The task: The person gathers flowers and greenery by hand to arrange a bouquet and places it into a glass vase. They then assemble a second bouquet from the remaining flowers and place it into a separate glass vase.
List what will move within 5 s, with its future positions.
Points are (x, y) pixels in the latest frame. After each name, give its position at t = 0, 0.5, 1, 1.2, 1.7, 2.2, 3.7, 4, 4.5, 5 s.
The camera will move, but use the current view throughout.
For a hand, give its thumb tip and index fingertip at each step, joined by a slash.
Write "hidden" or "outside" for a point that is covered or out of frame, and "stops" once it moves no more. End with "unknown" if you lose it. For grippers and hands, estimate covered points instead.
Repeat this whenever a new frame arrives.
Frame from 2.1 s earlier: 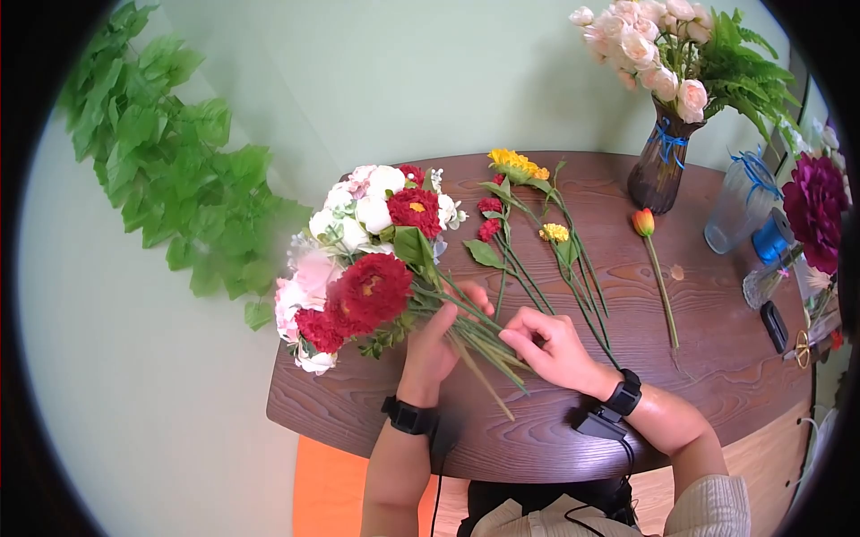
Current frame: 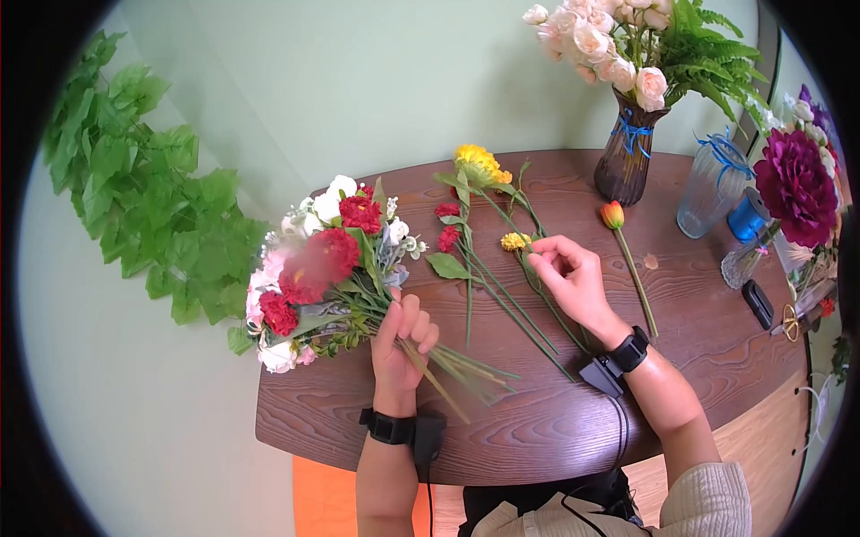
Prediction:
red flower stem: (484, 289) (484, 289) (484, 289) (479, 302) (464, 299) (433, 206) (342, 326) (370, 316) hidden hidden
red flower stem: (486, 271) (486, 271) (486, 271) (486, 271) (486, 271) (486, 271) (486, 271) (486, 271) (478, 275) (468, 271)
left hand: (393, 302)/(398, 299) (388, 302)/(395, 300) (384, 303)/(389, 298) (386, 303)/(389, 297) (391, 301)/(396, 297) (394, 299)/(398, 299) (436, 312)/(431, 318) (428, 310)/(425, 303) (408, 307)/(410, 313) (399, 303)/(400, 303)
right hand: (534, 260)/(534, 253) (542, 265)/(545, 259) (511, 336)/(520, 317) (520, 333)/(525, 319) (538, 312)/(536, 300) (516, 281)/(510, 274) (476, 353)/(473, 343) (477, 345)/(475, 337) (524, 300)/(525, 284) (523, 295)/(520, 274)

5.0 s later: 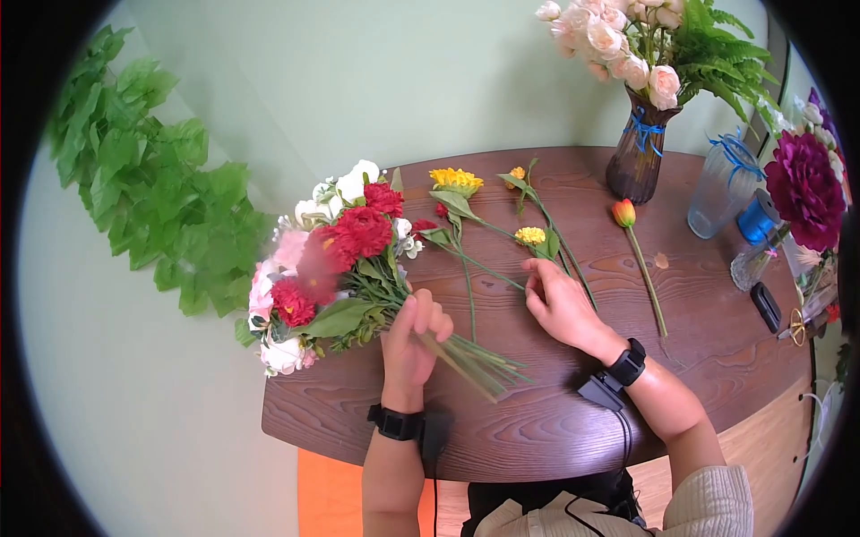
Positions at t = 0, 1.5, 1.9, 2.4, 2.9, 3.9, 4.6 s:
red flower stem: (481, 266) (411, 294) hidden hidden hidden hidden hidden
red flower stem: (504, 232) (504, 232) (504, 232) (504, 232) (503, 233) (491, 253) (490, 243)
large yellow flower stem: (460, 235) (460, 235) (460, 235) (460, 235) (474, 242) (451, 269) (450, 268)
left hand: (411, 297)/(413, 297) (418, 306)/(431, 295) (416, 293)/(426, 306) (409, 293)/(415, 300) (400, 291)/(414, 285) unknown
right hand: (534, 291)/(532, 270) (491, 338)/(486, 329) (492, 325)/(487, 317) (492, 346)/(478, 329) (547, 299)/(542, 286) (530, 293)/(533, 283) (543, 270)/(549, 266)

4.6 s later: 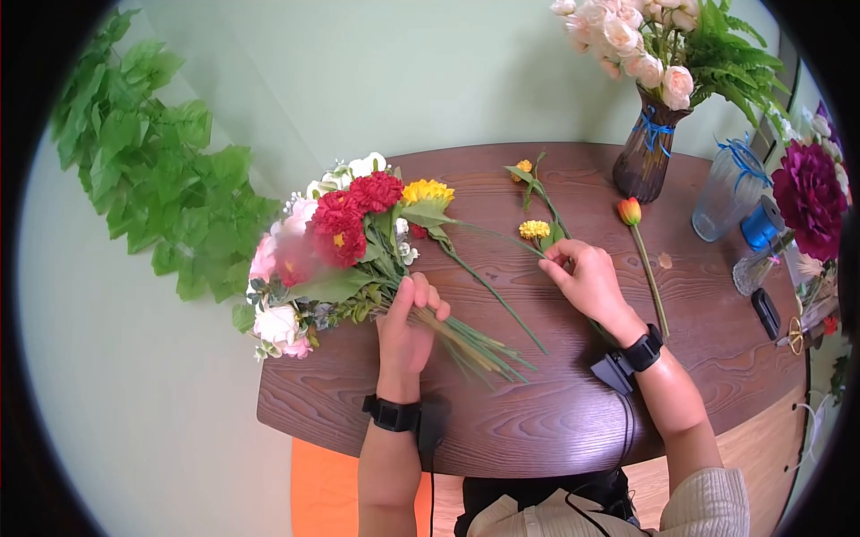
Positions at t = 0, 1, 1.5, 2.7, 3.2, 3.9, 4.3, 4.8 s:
red flower stem: (494, 235) (486, 211) (505, 208) (510, 131) (438, 227) (412, 268) (413, 283) (415, 283)
large yellow flower stem: (454, 258) (430, 195) (447, 202) (426, 248) stops
left hand: (404, 278)/(414, 285) (402, 277)/(413, 278) (403, 276)/(414, 280) (397, 277)/(410, 274) (401, 276)/(413, 278) (394, 279)/(412, 264) (400, 294)/(413, 267) (416, 292)/(430, 283)
right hand: (549, 264)/(554, 261) (540, 267)/(542, 270) (551, 257)/(553, 262) (568, 230)/(555, 233) (521, 286)/(507, 295) (504, 322)/(504, 327) (500, 327)/(506, 330) (499, 330)/(503, 329)

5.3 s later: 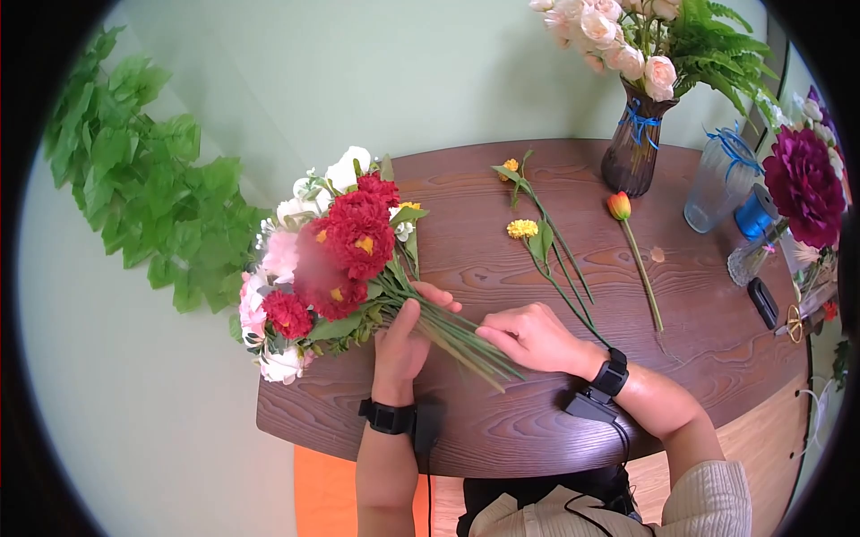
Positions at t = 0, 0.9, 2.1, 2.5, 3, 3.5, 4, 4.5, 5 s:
yellow pompom flower stem: (547, 275) (546, 276) (434, 267) (446, 284) (444, 292) (444, 283) (430, 287) (379, 250) (384, 247)
left hand: (410, 297)/(427, 292) (377, 291)/(389, 277) (387, 296)/(408, 302) (398, 309)/(421, 282) (372, 306)/(400, 269) (423, 327)/(458, 303) (425, 325)/(450, 317) (393, 301)/(409, 279) (392, 297)/(412, 276)
right hand: (484, 334)/(493, 336) (552, 286)/(569, 268) (485, 325)/(483, 310) (481, 333)/(486, 319) (481, 333)/(484, 321) (474, 339)/(476, 331) (469, 342)/(472, 335) (527, 268)/(537, 255) (577, 257)/(583, 249)

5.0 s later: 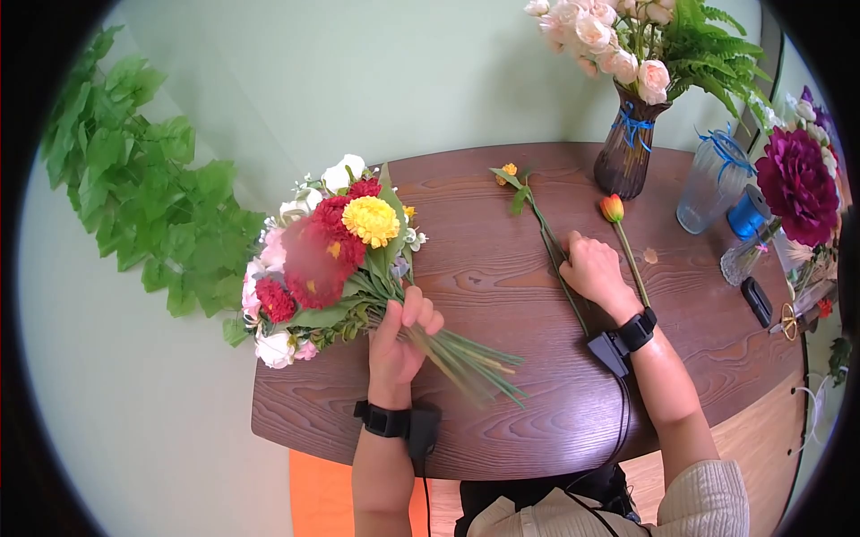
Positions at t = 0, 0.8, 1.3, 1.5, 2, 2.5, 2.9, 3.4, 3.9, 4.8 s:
mixed flower bouquet: (347, 273) (341, 275) (328, 283) (329, 279) (339, 274) (344, 273) (339, 275) stops
yellow pompom flower stem: (380, 250) (359, 256) (311, 281) (319, 282) (365, 280) (375, 264) (371, 257) (379, 243) (388, 221) (396, 221)
orange-yellow flower stem: (546, 228) (458, 191) (391, 259) (388, 262) (394, 268) (396, 244) (381, 213) (382, 207) (387, 197) (396, 196)
green leaf sprig: (551, 251) (489, 246) (499, 255) (499, 255) (499, 255) (499, 255) (499, 255) (487, 251) (367, 280) (360, 365)
left hand: (388, 299)/(408, 279) (375, 303)/(395, 280) (341, 323)/(365, 297) (350, 322)/(372, 297) (383, 326)/(396, 281) (395, 308)/(416, 301) (390, 300)/(403, 309) (390, 297)/(400, 303) (393, 292)/(402, 289) (395, 294)/(412, 301)
right hand: (571, 259)/(576, 251) (503, 290)/(512, 286) (478, 335)/(484, 332) (473, 348)/(477, 342) (474, 352)/(475, 345) (481, 345)/(479, 337) (503, 301)/(514, 286) (534, 287)/(542, 282) (478, 338)/(478, 330) (479, 331)/(477, 325)

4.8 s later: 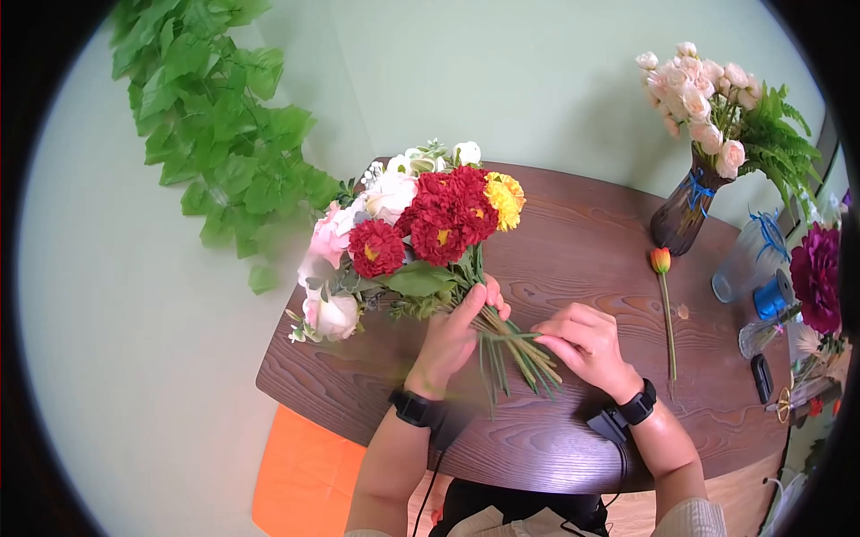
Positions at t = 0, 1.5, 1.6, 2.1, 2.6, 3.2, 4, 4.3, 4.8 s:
mixed flower bouquet: (419, 252) (442, 254) (439, 255) (443, 250) (444, 253) (432, 254) (448, 257) stops
yellow pompom flower stem: (497, 215) (488, 229) (483, 230) (482, 235) (479, 235) (475, 257) (515, 250) (527, 256) (531, 231)
orange-yellow flower stem: (508, 192) (505, 200) (502, 201) (504, 205) (502, 204) (498, 214) (530, 208) (542, 215) (536, 203)
green leaf sprig: (430, 342) (456, 308) (450, 308) (440, 311) (444, 315) (421, 323) (377, 307) (379, 307) (440, 298)
orange tulip: (668, 307) (668, 307) (668, 307) (670, 306) (619, 258) (553, 260) (471, 331) (471, 325) (471, 407)
left hand: (478, 282)/(489, 294) (490, 292)/(492, 291) (488, 290)/(492, 285) (491, 296)/(492, 290) (489, 296)/(488, 303) (488, 313)/(491, 279) (513, 313)/(507, 279) (521, 321)/(515, 285) (517, 300)/(518, 307)
right hand: (541, 338)/(542, 331) (553, 342)/(559, 329) (570, 328)/(578, 316) (672, 334)/(682, 327) (623, 312)/(614, 300) (553, 333)/(554, 317) (533, 348)/(536, 337) (533, 343)/(539, 335) (535, 363)/(538, 353)

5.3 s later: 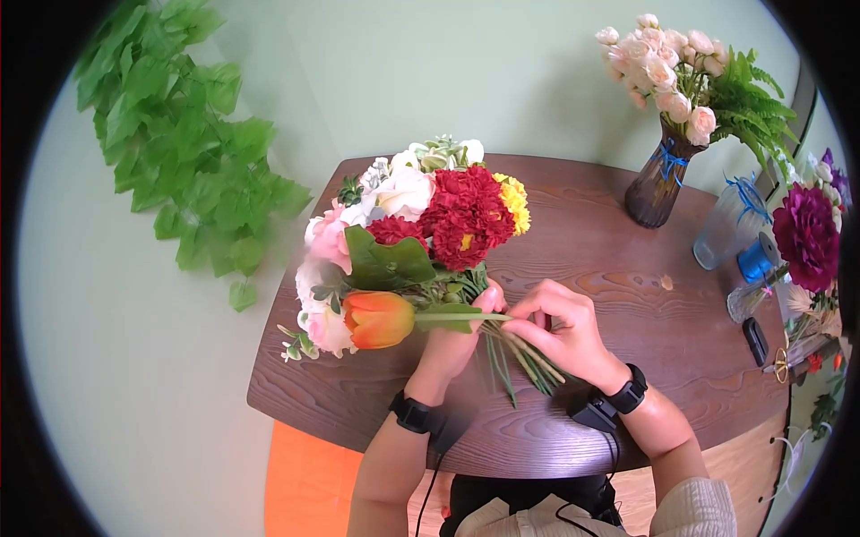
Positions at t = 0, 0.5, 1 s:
orange tulip: (437, 317) (448, 360) (501, 331)
right hand: (510, 326)/(515, 317) (528, 337)/(527, 327) (560, 295)/(564, 287)

